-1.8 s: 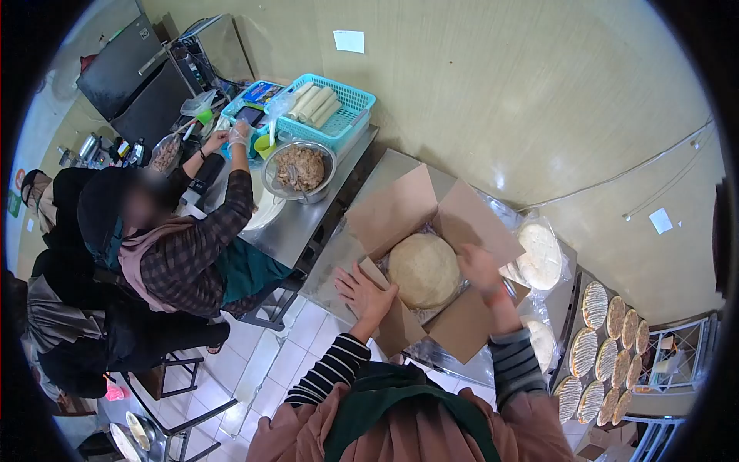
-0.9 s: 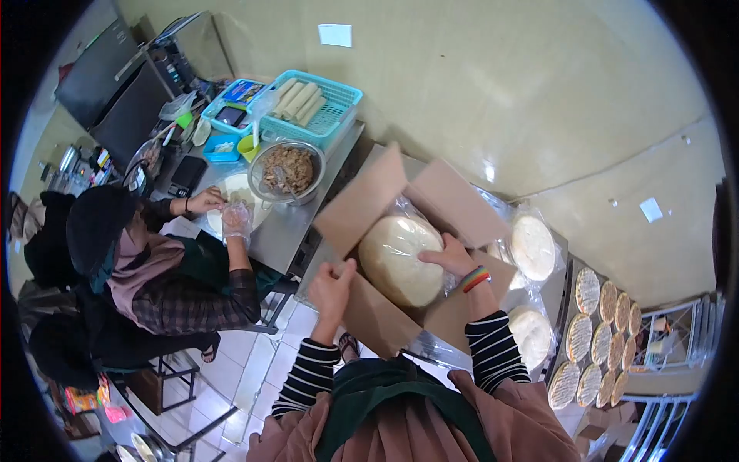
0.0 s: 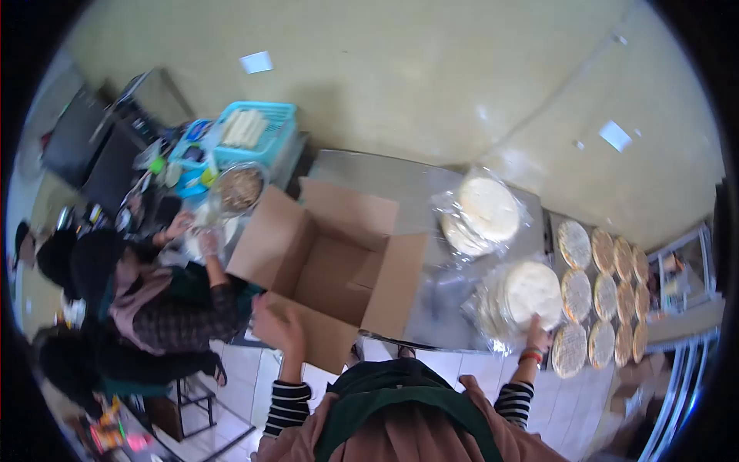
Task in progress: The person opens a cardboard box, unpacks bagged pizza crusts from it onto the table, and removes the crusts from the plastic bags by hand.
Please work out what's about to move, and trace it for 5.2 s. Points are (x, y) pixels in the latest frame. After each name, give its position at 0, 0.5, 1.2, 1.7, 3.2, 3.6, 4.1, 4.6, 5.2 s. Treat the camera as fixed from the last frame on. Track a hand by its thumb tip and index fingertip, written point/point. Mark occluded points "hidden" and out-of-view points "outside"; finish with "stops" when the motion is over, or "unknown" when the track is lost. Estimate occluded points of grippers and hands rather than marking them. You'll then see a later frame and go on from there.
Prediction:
brown cardboard box: (331, 273) (309, 289) stops
round pale pizza crust: (531, 295) (485, 261) (246, 392) (248, 394) (241, 396) (245, 412) (244, 413) (248, 412) (303, 317)
clear plastic bag: (522, 297) (474, 263) (241, 406) (238, 403) (228, 398) (237, 412) (233, 417) (237, 417) (244, 354)
left hand: (286, 308)/(268, 298) (431, 379)/(399, 325) (223, 447)/(235, 412) (218, 436)/(224, 412) (225, 444)/(224, 423) (209, 460)/(214, 437) outside/(213, 440) (198, 459)/(211, 433) (198, 390)/(218, 363)
right hand: (533, 315)/(545, 332) (498, 307)/(506, 274) (217, 351)/(205, 322) (192, 366)/(184, 351) (221, 344)/(219, 328) (240, 330)/(238, 328) (238, 362)/(230, 359) (248, 386)/(241, 380) (319, 321)/(307, 300)

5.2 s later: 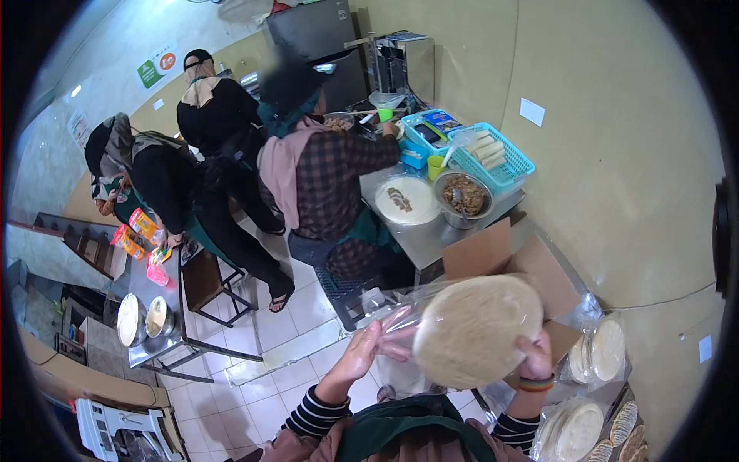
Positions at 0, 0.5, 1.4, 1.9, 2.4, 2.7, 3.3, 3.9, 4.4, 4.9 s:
brown cardboard box: (516, 281) (516, 281) (516, 281) (495, 299) (489, 304) (481, 312) (483, 316) (503, 318) (492, 323) (507, 312)
round pale pizza crust: (478, 330) (627, 259) (543, 265) stops
clear plastic bag: (433, 323) (523, 296) (485, 277) (493, 269) (494, 300) (479, 300) (490, 310) (486, 320) (486, 320) hidden
round pale pizza crust: (607, 350) (607, 350) (607, 350) (607, 350) (607, 350) (607, 350) (607, 350) (609, 348) (626, 333) (474, 337)
clear plastic bag: (607, 348) (607, 348) (607, 348) (607, 348) (607, 348) (607, 348) (607, 348) (605, 343) (622, 331) (469, 333)
left hand: (373, 320)/(401, 313) (490, 324)/(490, 321) (470, 316)/(471, 313) (484, 299)/(480, 305) (472, 294)/(483, 302) (468, 317)/(478, 309) (447, 374)/(460, 347) (470, 390)/(485, 362) (481, 371)/(494, 349) (395, 336)/(442, 318)
right hand: (519, 341)/(516, 321) (641, 272)/(642, 266) (564, 279)/(562, 266) (558, 296)/(553, 293) (550, 318)/(575, 292) (465, 331)/(468, 304) (466, 355)/(459, 336) (586, 356)/(609, 343) (635, 341)/(641, 329) (532, 303)/(526, 288)

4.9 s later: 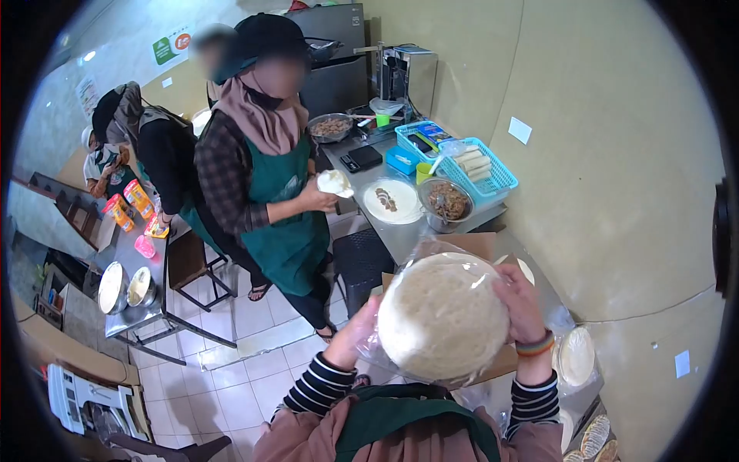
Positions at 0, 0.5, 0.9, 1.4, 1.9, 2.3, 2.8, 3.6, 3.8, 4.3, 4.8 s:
round pale pizza crust: (443, 315) (411, 307) (435, 301) (457, 335) (453, 333) (441, 326) (439, 326) (430, 316) (434, 315) (439, 325) (456, 332)
clear plastic bag: (439, 312) (408, 307) (436, 301) (465, 331) (462, 328) (449, 323) (449, 325) (449, 311) (450, 309) (451, 315) (462, 321)
left hand: (370, 298)/(415, 293) (366, 299)/(381, 293) (390, 298)/(407, 290) (421, 291)/(442, 303) (423, 293)/(439, 301) (407, 288)/(428, 292) (399, 285)/(421, 289) (376, 283)/(406, 283) (383, 285)/(413, 285) (382, 288)/(415, 292) (421, 291)/(438, 287)
right hand: (498, 283)/(493, 271) (470, 261)/(468, 254) (513, 263)/(514, 253) (506, 299)/(508, 290) (527, 291)/(526, 288) (542, 279)/(541, 277) (524, 284)/(524, 282) (532, 290)/(529, 289) (538, 301)/(536, 293) (506, 320)/(499, 315) (500, 326)/(494, 312)

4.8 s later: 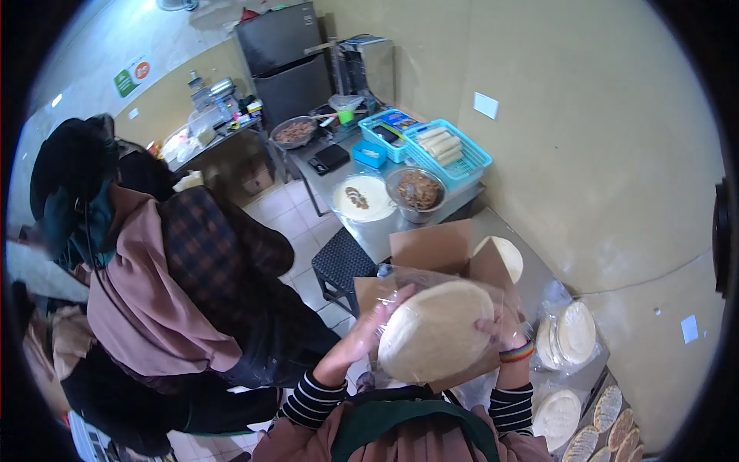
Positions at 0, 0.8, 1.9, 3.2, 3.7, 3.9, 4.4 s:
round pale pizza crust: (436, 330) (527, 270) (527, 270) (527, 270) (527, 270) (527, 270) hidden
clear plastic bag: (434, 323) (454, 292) (427, 324) stops
round pale pizza crust: (576, 331) (578, 332) (545, 296) (332, 340) (333, 328) (335, 329) (323, 331)
clear plastic bag: (576, 331) (576, 332) (550, 296) (330, 336) (340, 324) (342, 325) (327, 325)
left hand: (378, 304)/(403, 293) (463, 320)/(459, 311) (458, 313)/(461, 285) (261, 331)/(300, 323) (276, 314)/(304, 310) (277, 313)/(305, 310) (264, 316)/(290, 311)
right hand: (477, 324)/(471, 308) (549, 318)/(562, 305) (611, 304)/(607, 294) (346, 292)/(338, 281) (366, 248)/(363, 247) (363, 254)/(363, 253) (359, 249)/(358, 249)

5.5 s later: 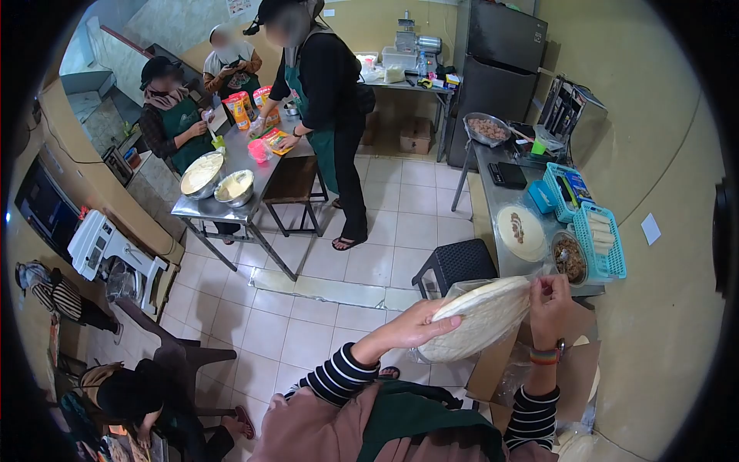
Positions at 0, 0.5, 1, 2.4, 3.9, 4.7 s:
round pale pizza crust: (476, 319) (474, 319) (473, 320) (459, 308) (527, 378) (593, 384)
clear plastic bag: (476, 319) (474, 320) (473, 321) (469, 306) (524, 366) (530, 355)
left hand: (460, 319)/(469, 305) (458, 321)/(467, 305) (457, 324)/(467, 305) (421, 302)/(437, 290) (514, 336)/(520, 342) (544, 391)/(548, 371)
right hand: (538, 283)/(544, 283) (535, 285)/(536, 287) (531, 292)/(534, 292) (552, 299)/(549, 293) (569, 384)/(576, 363) (572, 436)/(586, 435)

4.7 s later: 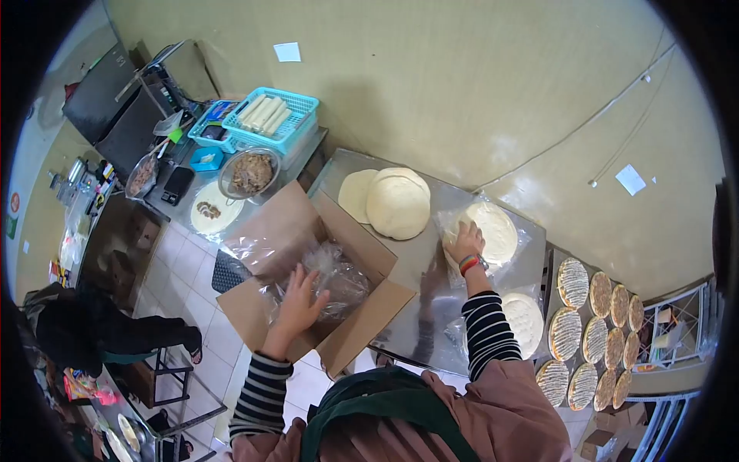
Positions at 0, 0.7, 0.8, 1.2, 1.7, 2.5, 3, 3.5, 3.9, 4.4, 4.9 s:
clear plastic bag: (300, 275) (319, 278) (319, 278) (319, 278) (319, 278) (319, 278) (319, 278) (319, 278) (319, 278) (319, 278) hidden
round pale pizza crust: (488, 233) (488, 231) (488, 231) (485, 234) (417, 230) (250, 339) (227, 327) (217, 359) (151, 414) (171, 397) (241, 372)
clear plastic bag: (490, 233) (488, 231) (488, 231) (485, 233) (420, 221) (252, 335) (230, 323) (216, 353) (147, 405) (167, 387) (234, 361)
left hand: (326, 294)/(312, 275) (310, 285)/(317, 282) (299, 289)/(307, 284) (288, 299)/(299, 293) (276, 271)/(327, 242) (224, 303)/(253, 290) (210, 320)/(238, 300) (184, 345)/(204, 321) (163, 366)/(181, 341) (158, 379)/(178, 358) (204, 353)/(238, 332)
right hand: (444, 242)/(457, 222) (479, 258)/(485, 249) (479, 258)/(486, 247) (490, 242)/(494, 242) (512, 199)/(513, 206) (336, 231)/(331, 226) (337, 225)/(338, 204) (338, 260)/(337, 260) (297, 272)/(290, 262) (258, 296)/(257, 292) (328, 336)/(312, 293)

